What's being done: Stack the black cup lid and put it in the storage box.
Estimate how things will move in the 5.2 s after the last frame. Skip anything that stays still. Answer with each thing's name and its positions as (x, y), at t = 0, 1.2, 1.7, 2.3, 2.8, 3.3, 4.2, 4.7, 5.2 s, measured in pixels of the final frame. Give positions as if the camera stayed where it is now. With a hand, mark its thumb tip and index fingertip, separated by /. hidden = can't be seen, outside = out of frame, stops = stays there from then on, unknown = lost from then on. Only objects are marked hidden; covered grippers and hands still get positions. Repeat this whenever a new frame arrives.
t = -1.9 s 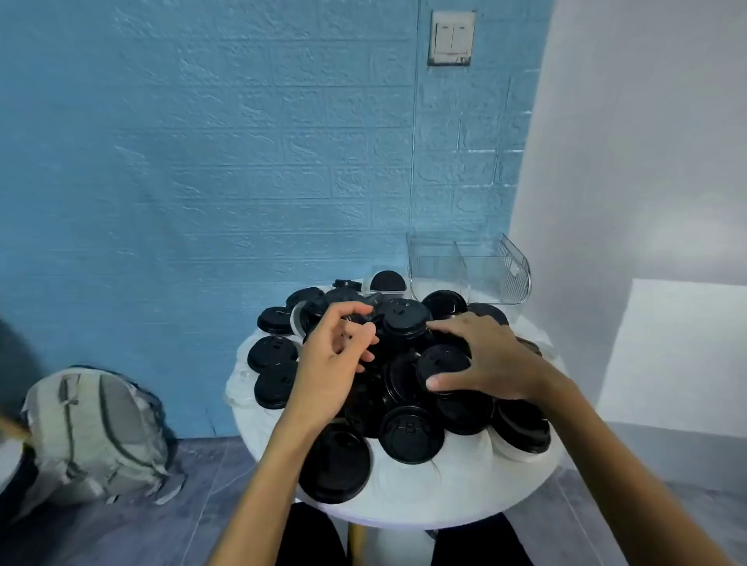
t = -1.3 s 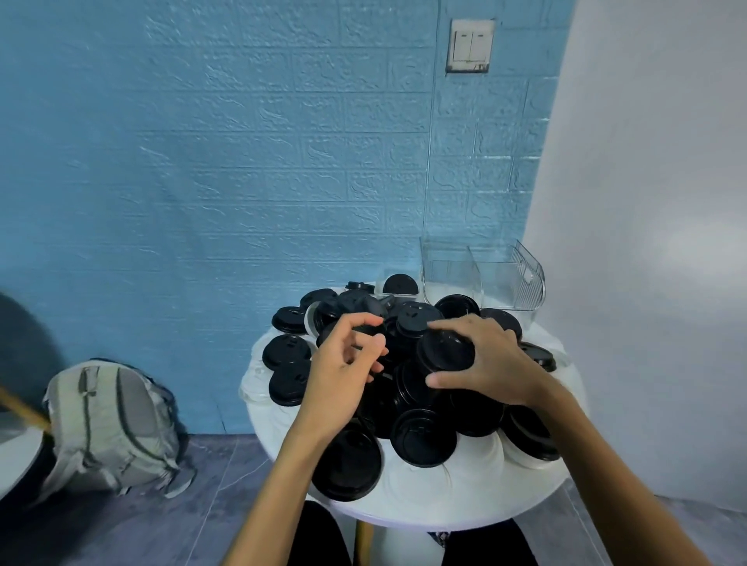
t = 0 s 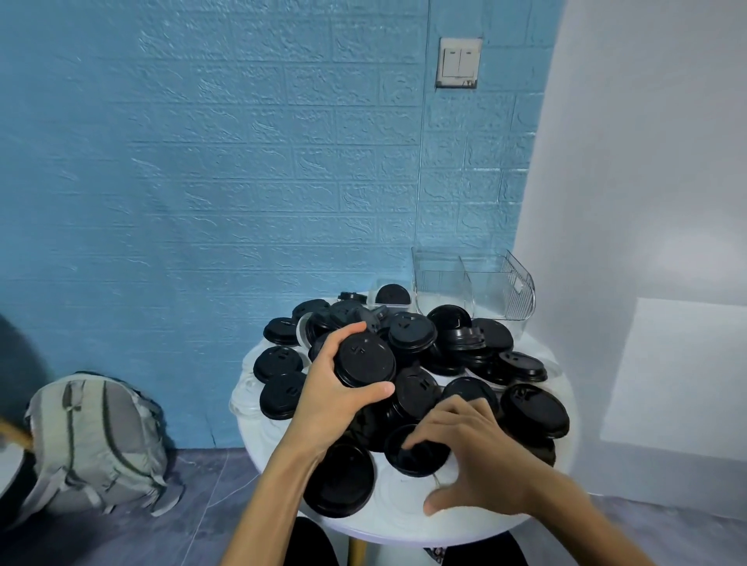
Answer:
stack of black cup lids: (364, 359) (374, 358) (386, 361) (323, 353) (320, 355) (313, 352) (332, 354) (347, 348) (354, 346)
black cup lid: (417, 449) (380, 344) (386, 358) hidden hidden hidden hidden hidden hidden
black cup lid: (340, 478) (340, 478) (340, 478) (330, 478) (332, 473) (345, 428) (379, 314) (371, 304) (390, 290)
left hand: (392, 397)/(369, 329) (407, 390)/(358, 311) (424, 397)/(390, 323) (362, 374)/(325, 328) (354, 374)/(321, 329) (350, 370)/(316, 326) (367, 377)/(336, 328) (384, 371)/(335, 311) (390, 365)/(348, 321)
right hand: (420, 512)/(399, 443) (382, 323)/(380, 329) (379, 345)/(378, 323) (310, 554)/(319, 438) (312, 523)/(324, 457) (342, 455)/(345, 426) (384, 328)/(389, 312) (357, 360)/(353, 332) (383, 336)/(391, 313)

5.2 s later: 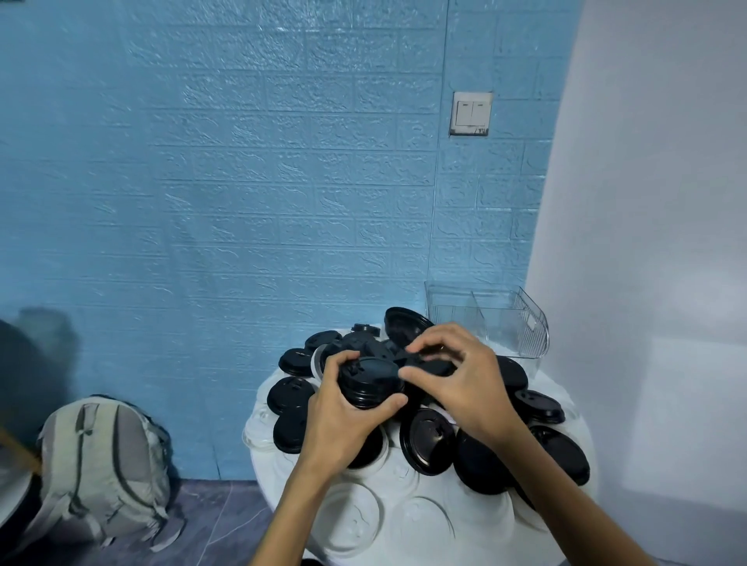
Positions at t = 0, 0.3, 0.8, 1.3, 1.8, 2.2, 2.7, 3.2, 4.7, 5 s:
stack of black cup lids: (370, 382) (375, 381) (378, 376) (390, 376) (398, 377) (395, 380) (379, 385) (383, 387) (398, 391) (399, 391)
black cup lid: (407, 328) (402, 338) (382, 363) (389, 365) (398, 371) hidden hidden hidden hidden hidden
black cup lid: (482, 463) (482, 463) (482, 463) (482, 463) (482, 463) (482, 463) (482, 463) (480, 447) (409, 389) hidden
left hand: (405, 403)/(365, 356) (412, 402)/(370, 351) (418, 409)/(374, 349) (431, 420)/(381, 334) (439, 415)/(398, 340) (438, 409)/(403, 350) (417, 405)/(385, 359) (424, 410)/(388, 363) (440, 417)/(407, 377) (443, 416)/(408, 377)
right hand: (399, 373)/(408, 351) (418, 326)/(419, 308) (383, 358)/(380, 352) (380, 363)/(380, 353) (391, 376)/(394, 346) (390, 381)/(398, 347) (445, 401)/(454, 368) (460, 480)/(459, 419) (525, 470)/(536, 423) (524, 465)/(540, 417)

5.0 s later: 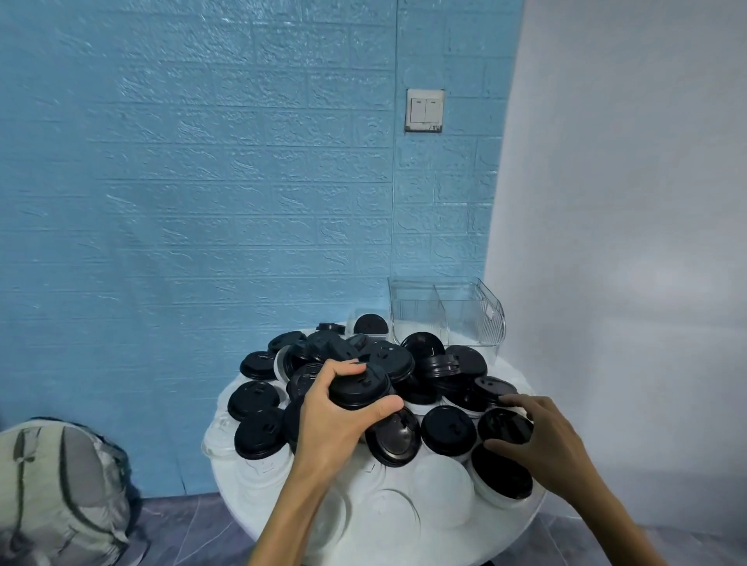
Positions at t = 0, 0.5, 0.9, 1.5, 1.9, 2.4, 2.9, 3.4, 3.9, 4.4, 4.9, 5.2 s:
black cup lid: (505, 427) (472, 386) (363, 381) hidden hidden hidden hidden hidden hidden hidden hidden hidden
black cup lid: (502, 471) (502, 471) (502, 471) (502, 471) (501, 467) (463, 388) (359, 374) hidden hidden hidden hidden hidden
black cup lid: (494, 389) (494, 389) (494, 389) (494, 389) (494, 389) (494, 389) (494, 389) (494, 389) (495, 387) (503, 375) (383, 382) (363, 387)
left hand: (402, 407)/(368, 372) (401, 405)/(370, 374) (402, 418)/(363, 351) (395, 416)/(363, 375) (403, 417)/(367, 373) (397, 399)/(367, 371) (394, 413)/(356, 346) (389, 401)/(362, 364) (398, 398)/(363, 357) (399, 402)/(365, 360) (400, 417)/(365, 363) (396, 419)/(359, 355)
right hand: (484, 448)/(497, 401) (450, 408)/(470, 353) (340, 415)/(349, 369) (421, 407)/(418, 379) (492, 504)/(494, 439) (450, 416)/(462, 378) (348, 399)/(348, 364) (350, 400)/(345, 369) (467, 378)/(501, 360) (478, 374)/(506, 362) (373, 401)/(374, 362) (342, 408)/(338, 370)

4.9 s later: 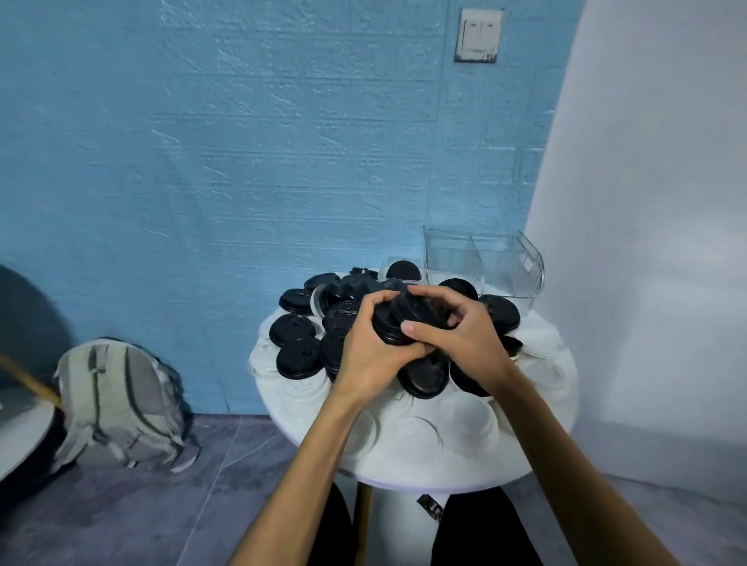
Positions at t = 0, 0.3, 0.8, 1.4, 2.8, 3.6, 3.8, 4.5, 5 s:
stack of black cup lids: (394, 323) (399, 319) (394, 316) (394, 319) (365, 314) (384, 322) (376, 316) (388, 322) (387, 317)
black cup lid: (420, 312) (401, 314) hidden hidden hidden hidden hidden hidden hidden
black cup lid: (470, 378) (470, 378) (473, 373) (474, 335) hidden hidden hidden hidden hidden
black cup lid: (423, 372) (423, 372) (423, 372) (423, 372) (435, 346) (390, 312) hidden hidden hidden
black cup lid: (473, 310) (473, 310) (473, 310) hidden hidden hidden (469, 310) (423, 284) (388, 303)
left hand: (432, 349)/(401, 298) (429, 350)/(396, 290) (431, 337)/(396, 294) (430, 342)/(396, 296) (401, 334)/(362, 291) (420, 348)/(384, 299) (410, 341)/(373, 295) (426, 348)/(388, 296) (427, 349)/(383, 283)
right hand: (407, 332)/(410, 297) (378, 335)/(375, 301) (446, 371)/(469, 344) (453, 348)/(472, 322) (414, 366)/(427, 326) (385, 312)/(394, 283) (443, 292)/(464, 279) (402, 292)/(413, 271) (381, 308)/(375, 291)

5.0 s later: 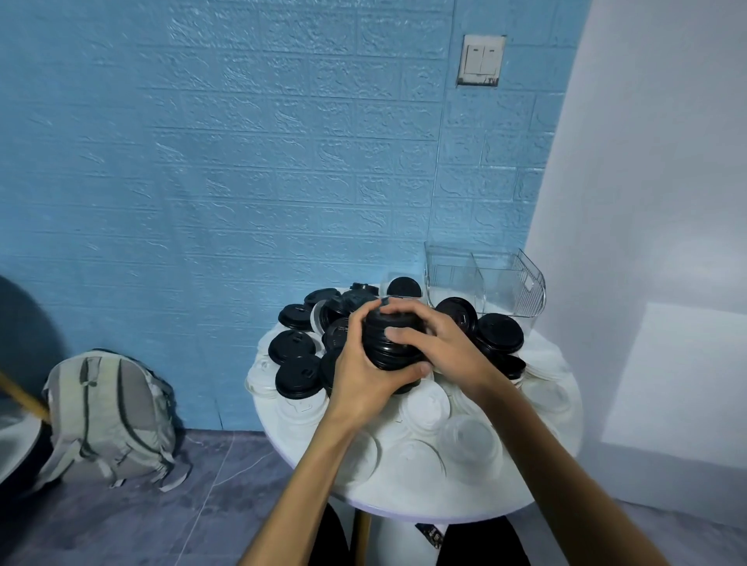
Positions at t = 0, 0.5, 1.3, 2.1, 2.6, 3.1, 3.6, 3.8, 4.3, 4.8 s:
stack of black cup lids: (391, 338) (419, 281) (458, 213) (453, 236) (456, 234) (456, 236) (452, 237) (451, 236) (450, 240) (449, 254)
left hand: (431, 371)/(386, 303) (443, 271)/(418, 246) (459, 195)/(455, 214) (445, 213)/(442, 237) (448, 218)/(447, 230) (449, 221)/(444, 229) (446, 224)/(444, 234) (446, 222)/(443, 233) (443, 229)/(442, 235) (436, 239)/(435, 253)
right hand: (385, 329)/(379, 311) (432, 254)/(423, 243) (460, 195)/(462, 199) (457, 221)/(449, 229) (464, 218)/(455, 226) (463, 224)/(449, 230) (459, 222)/(450, 231) (459, 220)/(452, 229) (455, 227)/(445, 235) (454, 235)/(447, 242)

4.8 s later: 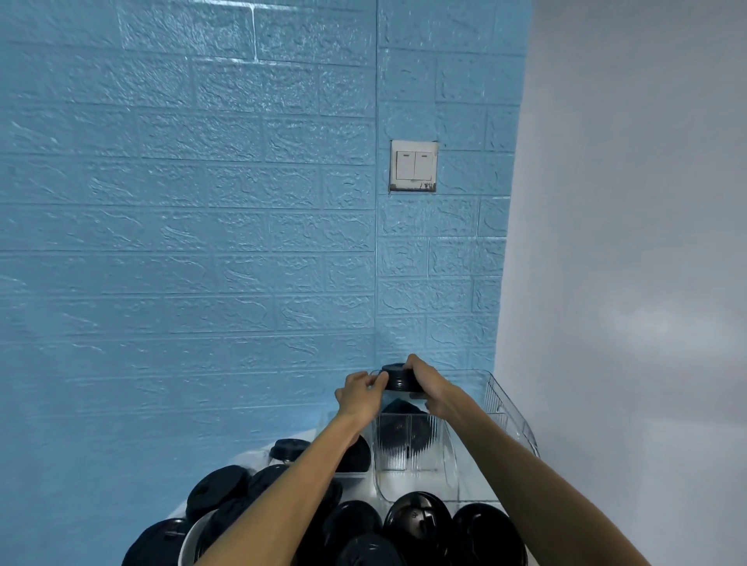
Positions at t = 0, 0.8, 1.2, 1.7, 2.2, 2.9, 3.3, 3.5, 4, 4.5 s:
stack of black cup lids: (402, 403) (404, 420) (402, 424) (404, 418) (399, 426) stops
left hand: (383, 373)/(385, 388) (391, 401)/(389, 387) (382, 400)/(387, 390) (382, 401)/(386, 384) (367, 326)/(358, 312) outside outside outside outside outside
right hand: (406, 367)/(398, 377) (394, 398)/(405, 391) (383, 389)/(387, 384) (394, 402)/(405, 395) (378, 328)/(390, 314) outside outside outside outside outside

